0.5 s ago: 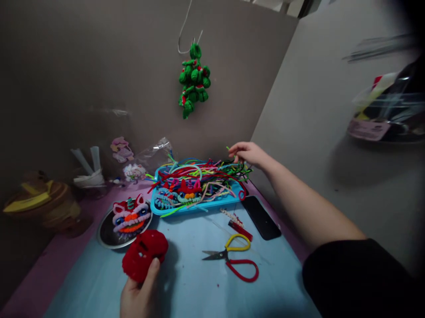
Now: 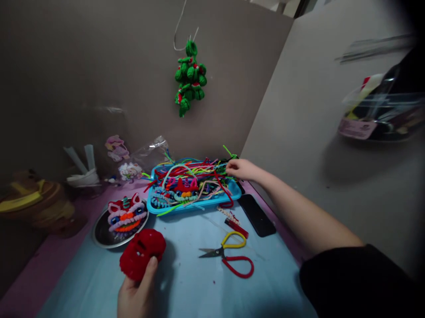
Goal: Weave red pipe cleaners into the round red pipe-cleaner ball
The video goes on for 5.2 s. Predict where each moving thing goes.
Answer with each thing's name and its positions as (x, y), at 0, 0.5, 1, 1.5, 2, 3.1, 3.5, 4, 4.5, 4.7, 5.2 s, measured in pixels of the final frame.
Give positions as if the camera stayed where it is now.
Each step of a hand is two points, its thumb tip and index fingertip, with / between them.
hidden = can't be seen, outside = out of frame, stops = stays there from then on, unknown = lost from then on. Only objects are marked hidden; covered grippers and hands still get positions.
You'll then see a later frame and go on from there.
bunch of multicolored pipe cleaners: (194, 176) (194, 176) (194, 176) (194, 176) (192, 178) (197, 173) (200, 159) (193, 168) (197, 177) (195, 176) (195, 151)
left hand: (156, 256)/(149, 249) (155, 256)/(154, 251) (156, 255)/(159, 250) (155, 257)/(162, 249) (156, 257)/(163, 248) (156, 256)/(160, 247) stops
right hand: (227, 174)/(227, 173) (219, 173)/(218, 172) (186, 164)/(182, 166) (178, 171)/(176, 170) (189, 164)/(184, 163) (205, 172)/(197, 169) (215, 155)/(205, 149) (205, 165)/(195, 160) (201, 166)/(195, 157) (204, 166)/(198, 160) (216, 141)/(207, 134)

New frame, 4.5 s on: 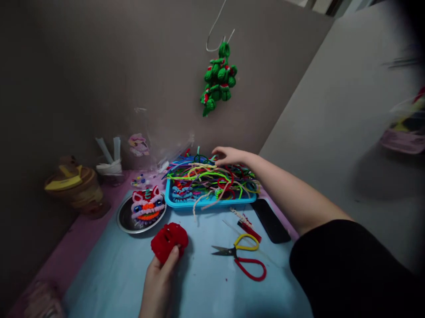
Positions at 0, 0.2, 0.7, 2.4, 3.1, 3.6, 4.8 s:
bunch of multicolored pipe cleaners: (212, 176) (210, 174) (213, 150) (207, 180) (212, 172) stops
left hand: (176, 244)/(177, 238) (176, 244)/(177, 238) (175, 243)/(176, 236) (174, 243)/(173, 237) (174, 243)/(172, 236) (169, 243)/(168, 236) (168, 244)/(167, 236)
right hand: (217, 165)/(212, 156) (220, 165)/(214, 159) (236, 141)/(227, 134) (222, 183)/(210, 177) (224, 179)/(224, 175) (236, 142)/(237, 148) (227, 178)/(221, 179)

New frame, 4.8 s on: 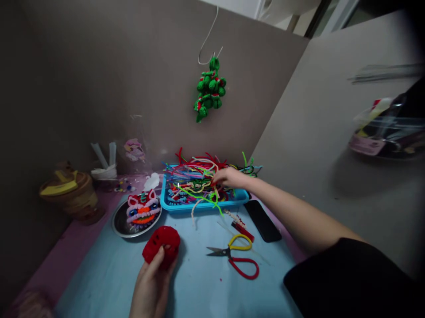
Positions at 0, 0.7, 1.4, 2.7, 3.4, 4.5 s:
bunch of multicolored pipe cleaners: (205, 177) (205, 165) (206, 155) (205, 180) (204, 182) (210, 181)
left hand: (163, 247)/(163, 239) (157, 249)/(155, 233) stops

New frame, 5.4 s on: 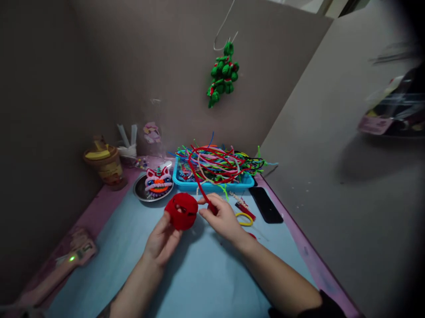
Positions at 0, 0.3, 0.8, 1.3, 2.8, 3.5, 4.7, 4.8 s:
round red pipe-cleaner ball: (181, 211) (178, 206) (187, 208) (178, 202) (184, 214) (174, 203) (175, 206) (176, 207)
red pipe cleaner: (205, 197) (209, 195) (210, 222) (221, 188) (216, 221) (207, 208) (209, 212) (210, 214)
left hand: (171, 209)/(175, 196) (173, 211)/(173, 195) (183, 224)/(185, 209) (179, 211)/(180, 206) (187, 231)/(186, 221) (178, 215)/(179, 208) (178, 211)/(176, 204) (181, 213)/(179, 207)
right hand: (201, 209)/(198, 204) (199, 209)/(202, 212) (202, 211)/(206, 212) (215, 192)/(212, 195) (203, 221)/(196, 223) (208, 209)/(200, 210) (201, 211)/(198, 213) (199, 213)/(196, 214)

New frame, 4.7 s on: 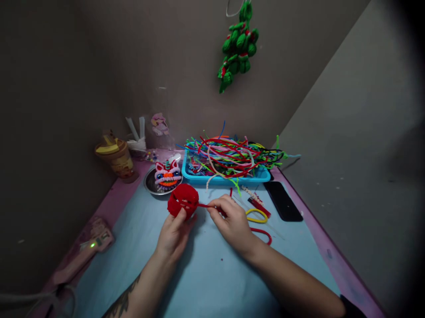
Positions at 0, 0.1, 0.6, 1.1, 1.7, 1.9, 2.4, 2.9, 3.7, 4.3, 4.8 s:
round red pipe-cleaner ball: (183, 201) (185, 202) (190, 206) (189, 205) (189, 207) (190, 206) (189, 206) (189, 205) (186, 207) (191, 207) (194, 210)
red pipe cleaner: (219, 208) (220, 211) (227, 205) (230, 208) (230, 204) (229, 206) (227, 208) (224, 204) (230, 213) (238, 212) (238, 207)
left hand: (186, 207)/(185, 199) (189, 209)/(188, 202) (186, 206)/(191, 201) (199, 218)/(197, 207) (187, 206)/(189, 199) (188, 206)/(189, 199) (189, 207)/(189, 200) (192, 211)/(191, 201) (192, 208)/(189, 199) (202, 216)/(198, 211) (206, 219)/(199, 214)
right hand: (210, 208)/(207, 210) (208, 209)/(205, 210) (204, 215)/(200, 220) (202, 216)/(198, 221) (205, 212)/(200, 214) (205, 211)/(203, 212) (201, 210)/(199, 212) (201, 214)/(198, 215) (212, 212)/(208, 214) (206, 212)/(202, 213) (204, 212)/(205, 216)

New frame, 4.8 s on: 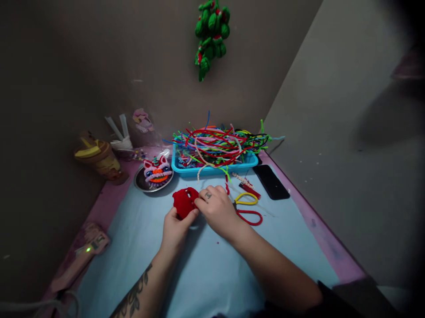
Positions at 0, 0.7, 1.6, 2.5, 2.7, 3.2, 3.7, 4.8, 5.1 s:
red pipe cleaner: (228, 193) (225, 186) hidden (220, 186) (224, 193) (227, 201) (230, 200) (224, 198) (223, 195)
left hand: (198, 209)/(192, 206) (195, 207)/(188, 197) (194, 206)/(186, 195) (189, 204)/(186, 196) (190, 205)/(187, 197) (187, 204)/(185, 196) (187, 203)/(183, 195) (185, 201)/(186, 193) (184, 201)/(186, 193)
right hand: (195, 203)/(197, 206) (194, 200)/(195, 203) (191, 200)/(191, 200) (192, 202)/(190, 203) (196, 208)/(193, 208) (199, 211)/(189, 205) (206, 212)/(195, 208) (200, 209)/(198, 208) (200, 209)/(197, 209)

